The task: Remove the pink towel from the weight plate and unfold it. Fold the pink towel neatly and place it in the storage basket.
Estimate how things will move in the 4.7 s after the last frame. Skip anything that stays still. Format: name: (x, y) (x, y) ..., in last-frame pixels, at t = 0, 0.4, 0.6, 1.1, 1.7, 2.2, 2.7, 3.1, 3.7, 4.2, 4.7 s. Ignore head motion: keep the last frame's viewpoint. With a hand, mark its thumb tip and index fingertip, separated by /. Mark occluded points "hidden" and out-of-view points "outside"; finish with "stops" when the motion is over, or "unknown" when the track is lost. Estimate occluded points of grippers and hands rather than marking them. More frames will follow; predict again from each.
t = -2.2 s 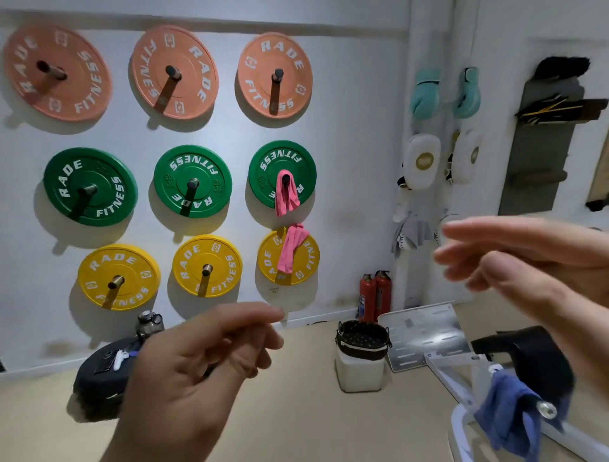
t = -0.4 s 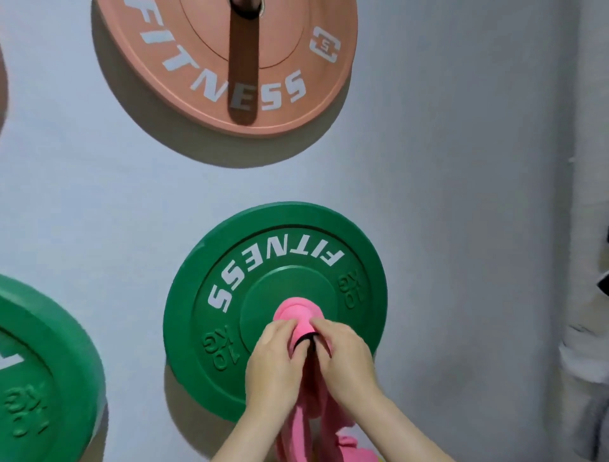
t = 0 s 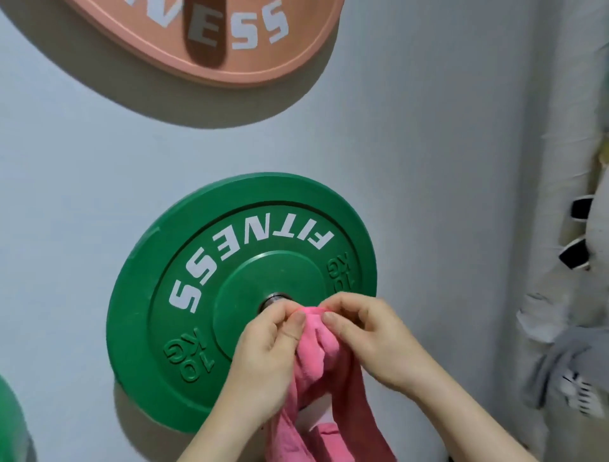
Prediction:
pink towel: (319, 376) outside outside hidden hidden hidden hidden hidden hidden hidden hidden
left hand: (309, 306)/(323, 323) (392, 385)/(404, 406) outside unknown
right hand: (319, 317)/(311, 323) (512, 443)/(522, 455) outside unknown

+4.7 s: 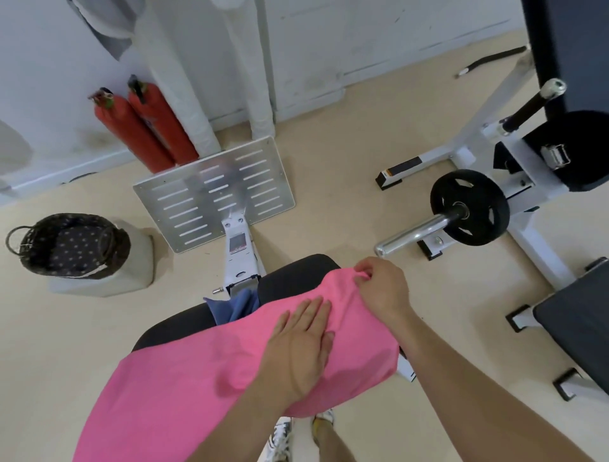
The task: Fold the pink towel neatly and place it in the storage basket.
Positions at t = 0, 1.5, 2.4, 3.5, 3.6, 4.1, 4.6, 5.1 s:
pink towel: (238, 376) (220, 393) (184, 422) (327, 365) (335, 359) (335, 351) (339, 341) (341, 340)
left hand: (333, 330)/(329, 298) outside/(90, 444) outside (272, 295)/(282, 306) (302, 283)/(309, 290) (339, 284)/(332, 293) (349, 265)/(358, 261) (345, 258)/(351, 255)
right hand: (360, 273)/(355, 269) (118, 402)/(127, 422) (80, 437)/(80, 461) (399, 360)/(400, 371) (415, 350)/(414, 358) (363, 268)/(365, 288) (354, 264)/(343, 257) (354, 257)/(346, 258)

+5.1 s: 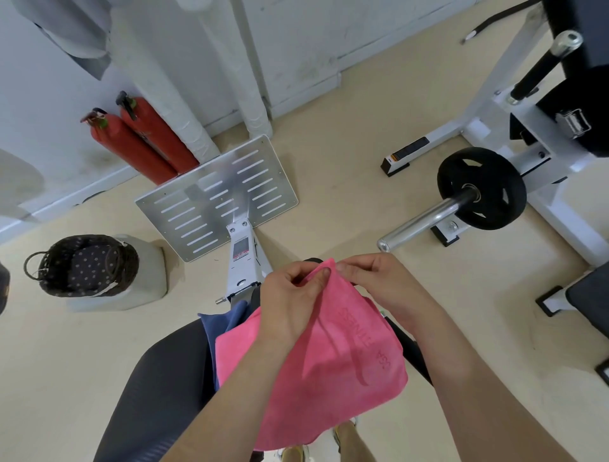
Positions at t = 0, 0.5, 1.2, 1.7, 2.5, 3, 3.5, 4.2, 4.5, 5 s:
pink towel: (324, 362) (319, 353) (209, 419) (191, 206) (291, 352) (308, 354) (315, 347) (305, 330) (311, 335) (293, 307)
left hand: (326, 269)/(330, 266) (261, 338)/(246, 347) (32, 405)/(26, 416) outside (229, 458)/(239, 458) (358, 426)/(371, 433) (238, 306)/(245, 292) (278, 423)/(284, 390) (249, 437)/(254, 392) (199, 339)/(206, 316)
right hand: (334, 269)/(327, 269) (361, 260)/(360, 260) (367, 215)/(357, 205) (376, 117)/(351, 100) (386, 306)/(384, 322) (386, 275)/(371, 274) (372, 249)/(362, 247) (381, 355)/(391, 344) (379, 367)/(380, 366) (394, 287)/(395, 282)

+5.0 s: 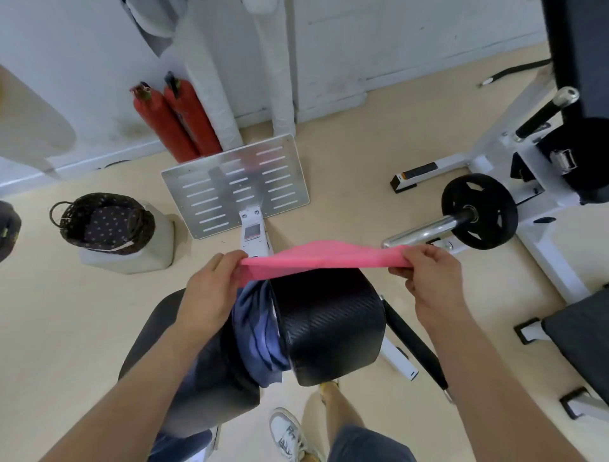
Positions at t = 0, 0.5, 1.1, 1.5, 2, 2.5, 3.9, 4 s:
pink towel: (319, 257) (330, 300) (337, 347) (334, 333) (317, 303) (338, 300) (327, 276) (320, 267)
left hand: (239, 268)/(242, 256) (253, 389)/(281, 356) (283, 424)/(281, 428) (254, 365)/(270, 372) (232, 296)/(244, 297) (333, 277)/(346, 264) (338, 224)/(338, 214) (333, 215)/(331, 201)
right hand: (403, 253)/(404, 250) (444, 308)/(431, 305) (450, 374)/(441, 374) (448, 327)/(434, 323) (374, 252)/(371, 253) (367, 257)/(368, 259) (357, 234)/(351, 230) (359, 243)/(349, 231)

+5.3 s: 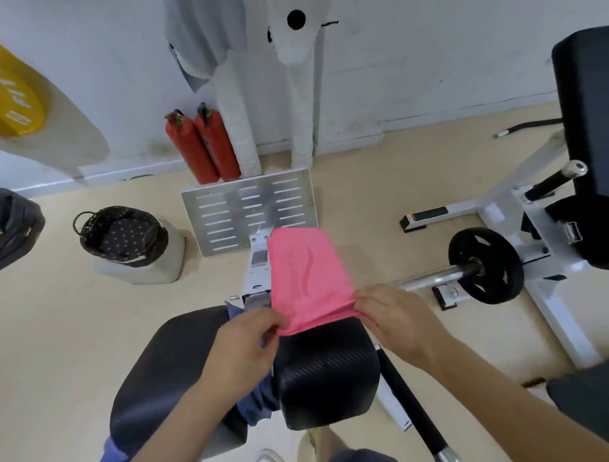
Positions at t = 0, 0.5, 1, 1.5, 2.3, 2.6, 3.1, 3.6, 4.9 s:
pink towel: (307, 279) (309, 342) (311, 341) (320, 347) (329, 377) (329, 373) (328, 368) (310, 354) (309, 358)
left hand: (272, 337)/(287, 330) (301, 403)/(302, 385) (301, 387)/(299, 389) (316, 405)/(322, 393) (308, 440)/(317, 427) (312, 417)/(319, 404) (316, 414)/(315, 409) (319, 399)/(325, 390) (291, 322)/(289, 326)
right hand: (357, 316)/(355, 309) (363, 381)/(359, 376) (363, 377)/(356, 380) (372, 409)/(359, 402) (309, 304)/(288, 305) (304, 307)/(293, 310) (302, 299)/(295, 303) (322, 415)/(301, 369) (332, 315)/(330, 301)

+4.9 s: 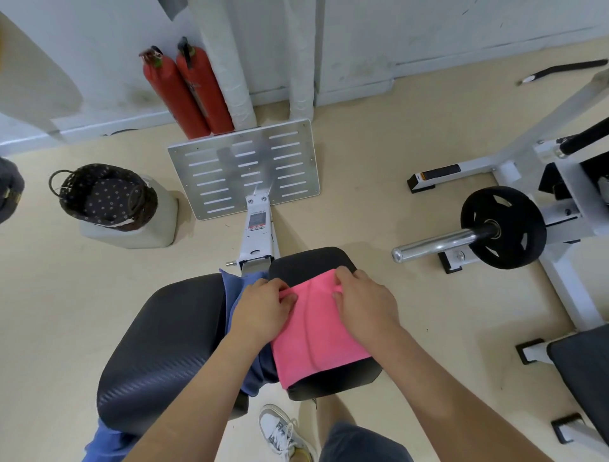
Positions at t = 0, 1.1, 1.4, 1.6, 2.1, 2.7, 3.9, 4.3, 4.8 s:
pink towel: (314, 329) (314, 283) (314, 287) (314, 292) (316, 294) (320, 290) outside hidden outside
left hand: (293, 290)/(291, 294) (293, 320)/(308, 301) (309, 324)/(317, 312) (302, 340)/(317, 321) (291, 281)/(293, 285) (313, 307)/(307, 289) unknown
right hand: (340, 282)/(338, 267) (359, 311)/(341, 298) (359, 336)/(337, 309) (354, 325)/(341, 318) (336, 268)/(337, 267) (331, 266)/(323, 265) outside unknown

